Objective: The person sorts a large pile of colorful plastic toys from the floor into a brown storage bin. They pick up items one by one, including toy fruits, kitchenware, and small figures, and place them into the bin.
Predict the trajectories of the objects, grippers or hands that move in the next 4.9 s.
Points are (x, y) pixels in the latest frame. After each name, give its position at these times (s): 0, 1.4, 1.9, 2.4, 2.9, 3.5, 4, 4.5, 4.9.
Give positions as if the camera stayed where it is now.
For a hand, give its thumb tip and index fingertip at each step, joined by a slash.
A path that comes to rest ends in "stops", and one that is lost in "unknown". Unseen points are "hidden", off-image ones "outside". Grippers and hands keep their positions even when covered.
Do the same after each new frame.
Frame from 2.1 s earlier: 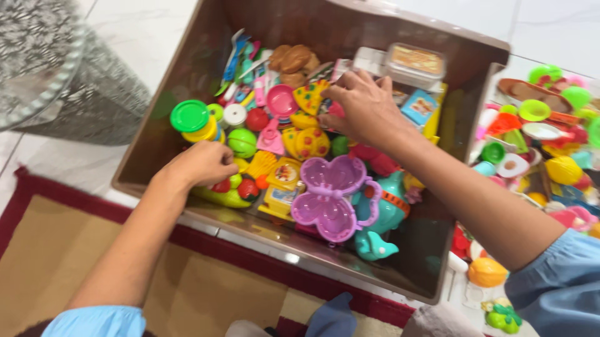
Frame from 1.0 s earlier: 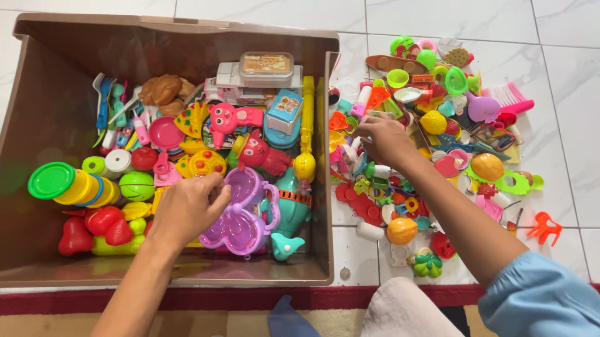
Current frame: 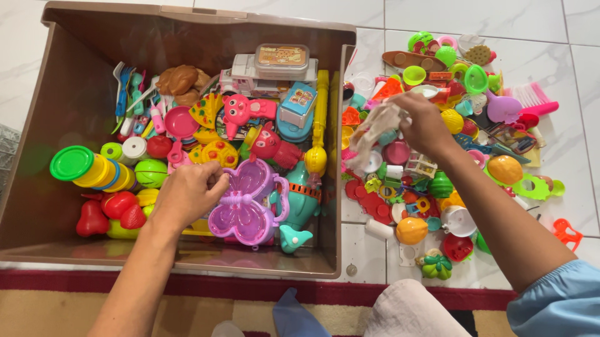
white toy mop with cloth strips: (377, 124) (304, 98) (328, 113) (324, 120) (330, 125) stops
pink toy broom: (535, 106) (535, 106) (535, 106) (535, 106) (535, 106) (526, 117) (528, 121) (547, 79) (455, 64)
left hand: (226, 177)/(217, 182) (308, 127)/(307, 120) (336, 135)/(329, 122) (328, 135)/(329, 122) (306, 128)/(310, 120) (287, 124)/(294, 114) (292, 126)/(298, 115) (295, 126)/(302, 117) (303, 130)/(308, 120)
right hand: (395, 118)/(388, 102) (343, 113)/(332, 105) (362, 116)/(350, 111) (389, 111)/(379, 107) (471, 108)/(465, 101) (529, 150)/(538, 147) (528, 153)/(533, 150) (507, 122)/(510, 116) (437, 114)/(427, 105)

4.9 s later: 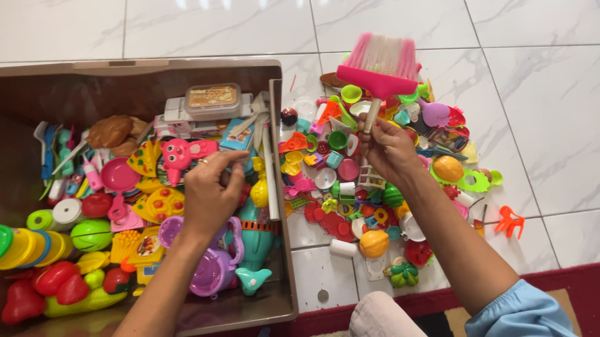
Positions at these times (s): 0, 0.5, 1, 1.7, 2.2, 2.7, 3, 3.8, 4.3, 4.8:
pink toy broom: (377, 77) (292, 100) (230, 177) (234, 294) (252, 294) (257, 296) (247, 267) (254, 242) (255, 236) (262, 262)
left hand: (238, 165)/(243, 154) (270, 114)/(265, 88) (217, 150)/(237, 141) (246, 296)/(256, 265) (249, 297)/(257, 268) (244, 292)/(246, 264) (238, 291)/(244, 270) (250, 294)/(256, 271) (248, 293)/(250, 275) (251, 287)/(252, 262)
right hand: (374, 124)/(363, 116) (320, 159)/(301, 149) (298, 102)/(274, 99) (247, 234)/(235, 217) (265, 246)/(266, 240) (265, 255)/(266, 249) (255, 271)/(257, 258) (268, 282)/(264, 269) (262, 283)/(266, 270) (267, 274)/(245, 267)

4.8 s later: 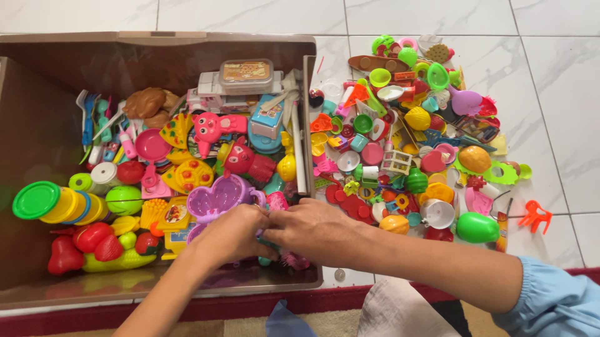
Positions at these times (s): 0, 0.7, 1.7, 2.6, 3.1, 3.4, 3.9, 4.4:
pink toy broom: (286, 234) (292, 251) stops
long brown toy bread slice: (377, 64) (377, 64) (371, 68) (387, 46) (353, 104) (334, 120) (330, 123) (324, 121)
left hand: (271, 259)/(273, 235) (323, 130)/(330, 140) (329, 115)/(352, 120) (322, 107)/(347, 109) (347, 118)/(335, 103) (342, 115)/(347, 119) (340, 113)/(343, 118) (321, 106)/(326, 106)
right hand: (289, 247)/(269, 237) (333, 177)/(318, 161) (396, 68)/(396, 54) (393, 64)/(398, 52) (367, 130)/(354, 124) (351, 159)/(334, 153) (349, 213)/(347, 199) (349, 218)/(348, 201)

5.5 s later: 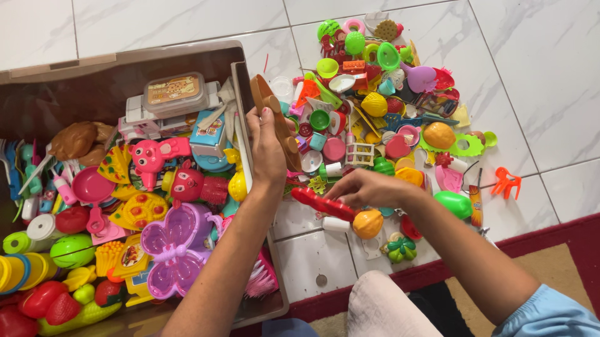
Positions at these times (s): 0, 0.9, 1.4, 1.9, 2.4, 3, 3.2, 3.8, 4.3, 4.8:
long brown toy bread slice: (276, 122) (283, 112) (301, 121) hidden hidden hidden (274, 87) (253, 93) (256, 89) (257, 88)
red toy tomato slice strip: (323, 204) (303, 126) (312, 134) (309, 140) (309, 138) (304, 135) (290, 127) (277, 120) stops
yellow toy cheese slice with holes: hidden hidden hidden hidden hidden hidden hidden (410, 53) (412, 57) (424, 53)
left hand: (264, 112)/(272, 106) (290, 110)/(291, 105) (315, 128)/(307, 125) (313, 134)/(310, 126) (314, 130)/(312, 119) (320, 143)/(305, 119) (305, 128)/(289, 112) (257, 114)/(268, 108) stops
right hand: (342, 204)/(326, 200) (314, 151)/(312, 131) (339, 115)/(330, 106) (308, 106)/(297, 118) (307, 104)/(298, 120) (315, 92)/(302, 106) (361, 53)/(355, 62) (411, 69)/(411, 65) (403, 74)/(416, 74) (412, 72)/(422, 75)

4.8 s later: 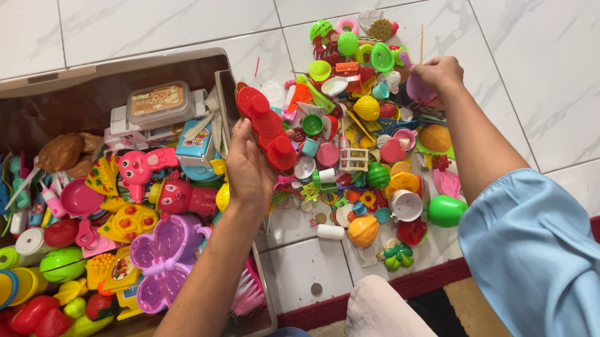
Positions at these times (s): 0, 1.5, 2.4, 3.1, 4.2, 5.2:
long brown toy bread slice: (244, 94) (255, 113) hidden hidden hidden hidden
red toy tomato slice strip: (267, 129) (270, 125) (282, 132) (278, 130) (273, 140) (275, 139)
yellow toy cheese slice with holes: (421, 49) (295, 121) (278, 129) (276, 124) (274, 138) (275, 136)
purple toy hairbrush: (418, 86) (373, 87) stops
left hand: (242, 121)/(259, 113) (275, 123)/(255, 110) (284, 124)/(288, 114) (288, 132)/(280, 117) (274, 142)/(283, 119) (271, 140)/(279, 120)
right hand: (409, 69)/(420, 72) (306, 161)/(307, 121) (290, 172)/(284, 139) (288, 169)/(287, 148) (410, 72)/(416, 60) (409, 77)/(415, 67)

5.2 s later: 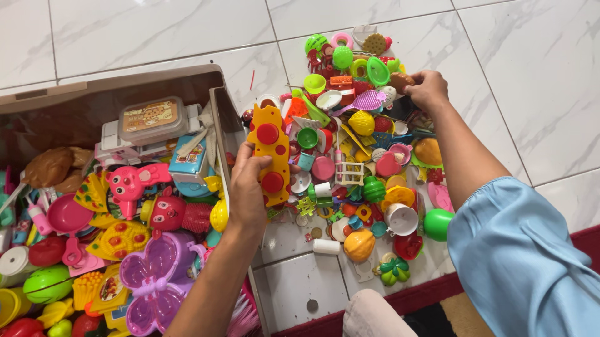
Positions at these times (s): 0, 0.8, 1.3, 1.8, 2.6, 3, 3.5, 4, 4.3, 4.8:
red toy tomato slice strip: (270, 157) (106, 227) outside outside outside (4, 288) (46, 332) outside outside outside
yellow toy cheese slice with holes: (270, 154) (105, 223) outside outside outside (4, 288) (46, 331) outside outside outside
round brown toy patty: (402, 82) (341, 28) (22, 94) outside (18, 184) (23, 204) stops
left hand: (266, 159)/(274, 138) (100, 232)/(112, 200) outside outside outside outside (33, 330)/(37, 293) outside/(66, 335) outside/(76, 332) (83, 326)/(66, 323)
right hand: (405, 90)/(410, 80) (351, 33)/(356, 25) (91, 83)/(90, 65) (9, 171)/outside (22, 169)/outside (17, 154)/outside (49, 269)/(16, 246) (71, 336)/(65, 321) (68, 306)/(55, 295) (84, 283)/(68, 272)

